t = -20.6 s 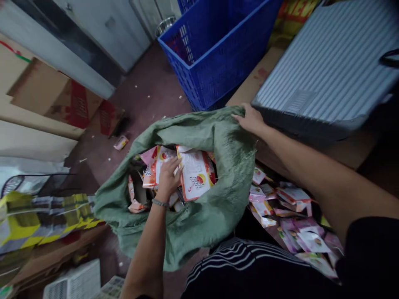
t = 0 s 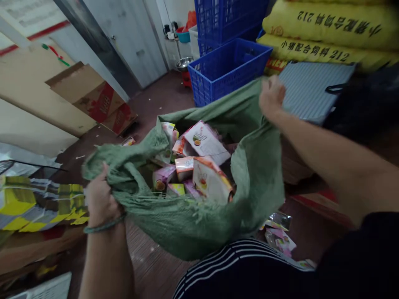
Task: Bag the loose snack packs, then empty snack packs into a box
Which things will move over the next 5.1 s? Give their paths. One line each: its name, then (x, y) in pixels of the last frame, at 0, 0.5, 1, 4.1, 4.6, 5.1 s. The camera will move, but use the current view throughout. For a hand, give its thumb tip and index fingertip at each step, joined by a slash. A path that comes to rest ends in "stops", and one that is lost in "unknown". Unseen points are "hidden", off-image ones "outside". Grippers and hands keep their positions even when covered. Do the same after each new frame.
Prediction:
green woven sack: (190, 179) (196, 159) (221, 153) (211, 166) (230, 159) (262, 188)
right hand: (267, 80)/(264, 87) (237, 128)/(248, 134) unknown

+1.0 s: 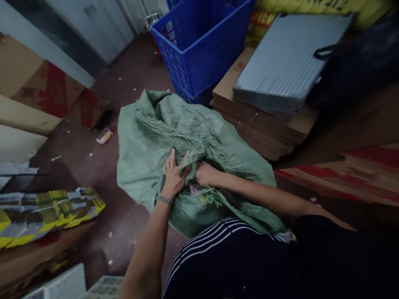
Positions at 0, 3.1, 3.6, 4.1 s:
green woven sack: (187, 162) (185, 169) (199, 167) (228, 206)

